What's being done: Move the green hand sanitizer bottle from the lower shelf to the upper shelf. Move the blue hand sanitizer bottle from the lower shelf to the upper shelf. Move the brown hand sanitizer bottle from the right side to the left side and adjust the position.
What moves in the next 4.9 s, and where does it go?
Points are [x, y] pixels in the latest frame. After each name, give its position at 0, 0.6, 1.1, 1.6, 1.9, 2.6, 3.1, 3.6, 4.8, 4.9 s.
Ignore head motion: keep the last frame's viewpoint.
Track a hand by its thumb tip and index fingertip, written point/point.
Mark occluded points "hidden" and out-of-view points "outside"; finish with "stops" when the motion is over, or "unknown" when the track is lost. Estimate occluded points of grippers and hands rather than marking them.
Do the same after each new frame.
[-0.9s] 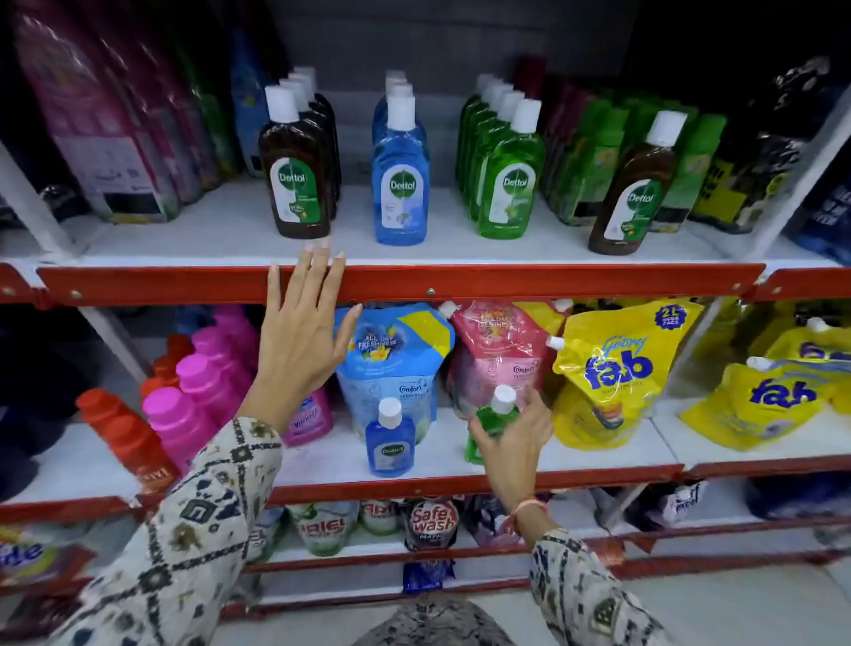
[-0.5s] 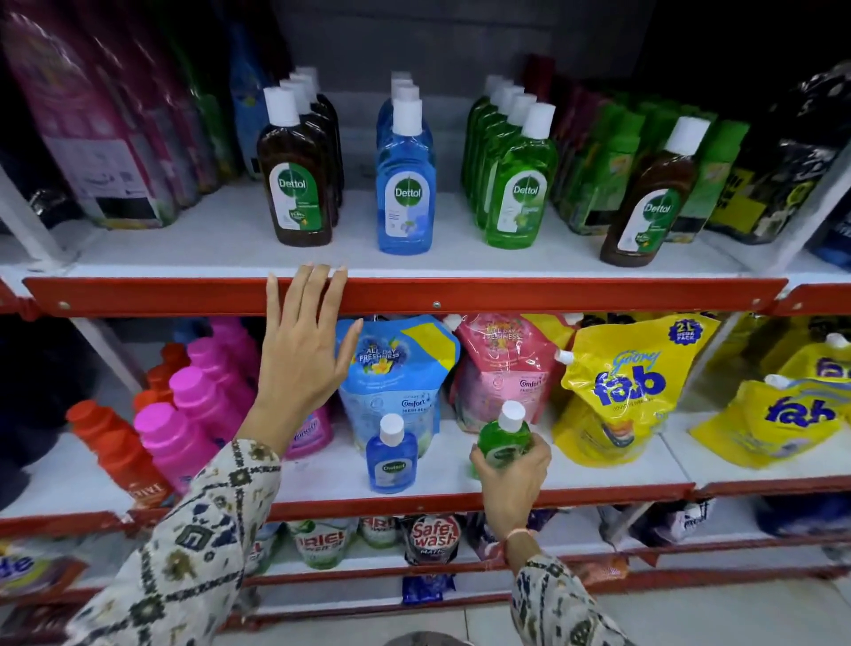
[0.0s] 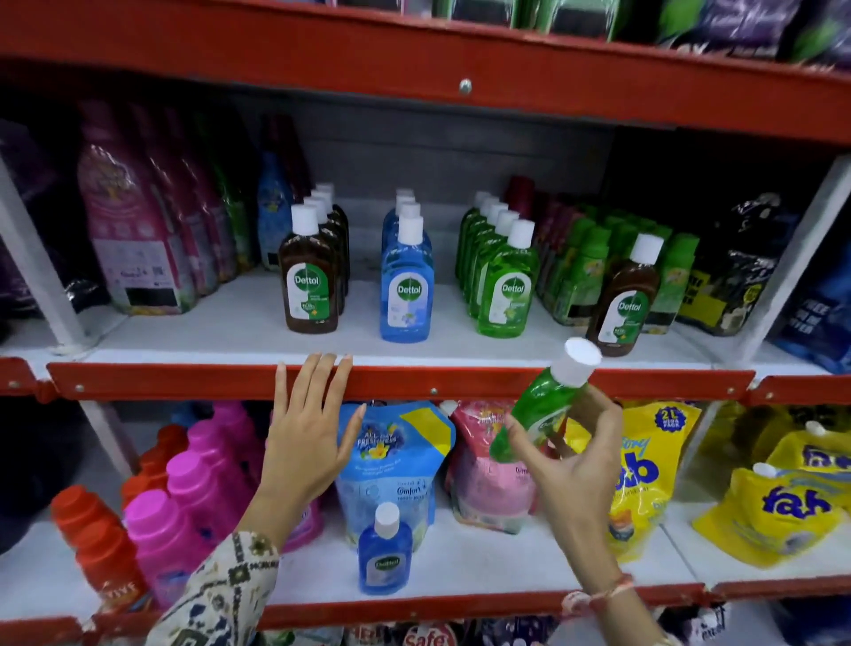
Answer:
green Dettol bottle with white cap: [543, 404] [525, 294] stops
blue Dettol bottle with white cap: [384, 553] [384, 553] [384, 553] [384, 553] [386, 538] [436, 378] [420, 288] [411, 294] stops
brown Dettol bottle with white cap: [625, 301] [625, 301] [625, 301] [625, 301] [625, 301] [625, 301] [625, 301] [625, 301] [583, 283] [541, 280]
left hand: [358, 405]/[342, 362] [357, 400]/[344, 354] [355, 391]/[341, 349] [349, 391]/[340, 351] [345, 391]/[339, 352] [348, 395]/[343, 359] [350, 392]/[344, 356] [349, 390]/[344, 356] [343, 385]/[333, 357] [330, 387]/[319, 352]
right hand: [505, 424]/[573, 386] [502, 294]/[554, 256] [507, 302]/[568, 271] [372, 521]/[429, 479] [350, 553]/[405, 527] [407, 400]/[471, 350] [398, 285]/[447, 255] [392, 296]/[445, 263] [546, 293]/[623, 269] [501, 296]/[578, 262]

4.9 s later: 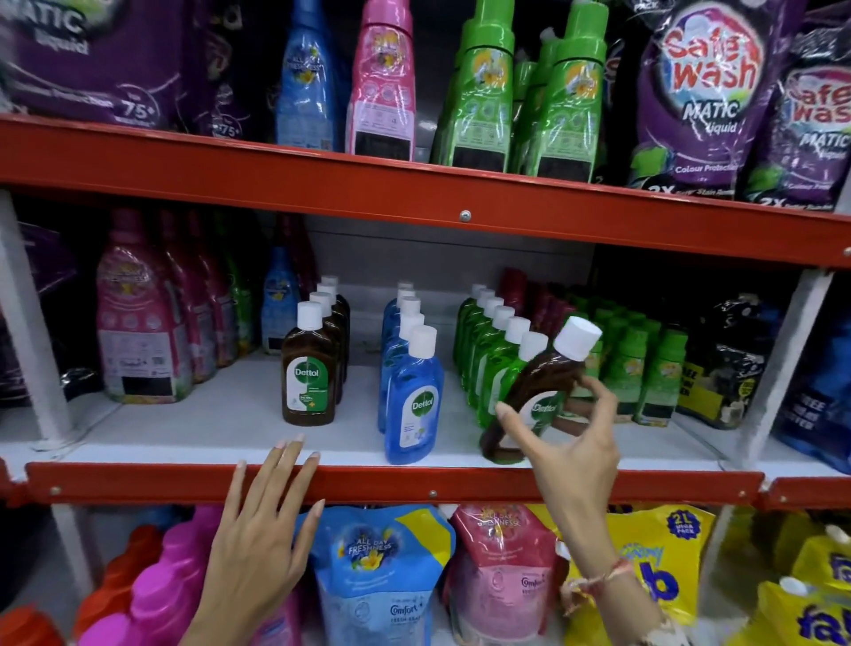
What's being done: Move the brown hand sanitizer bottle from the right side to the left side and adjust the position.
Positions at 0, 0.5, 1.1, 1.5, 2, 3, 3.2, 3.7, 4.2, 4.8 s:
green Dettol bottle with white cap: [511, 389] [511, 389] [511, 389] [511, 389] [511, 389] [511, 389] [511, 389] [511, 389] [511, 389] [522, 405]
brown Dettol bottle with white cap: [539, 394] [312, 387] [297, 394] [293, 395] stops
left hand: [321, 501]/[312, 458] [262, 495]/[251, 455] [252, 448]/[247, 404] [230, 397]/[275, 393] [243, 383]/[280, 396] [346, 400]/[357, 399] [371, 393]/[393, 399] [355, 387]/[379, 397] [453, 398]/[462, 407] [493, 378]/[501, 405]
right hand: [500, 409]/[573, 375] [269, 406]/[342, 360] [300, 377]/[334, 378] [322, 383]/[343, 448] [331, 384]/[339, 448] [453, 374]/[430, 379] [447, 376]/[412, 417] [455, 388]/[420, 411] [572, 393]/[551, 399] [575, 398]/[535, 416]

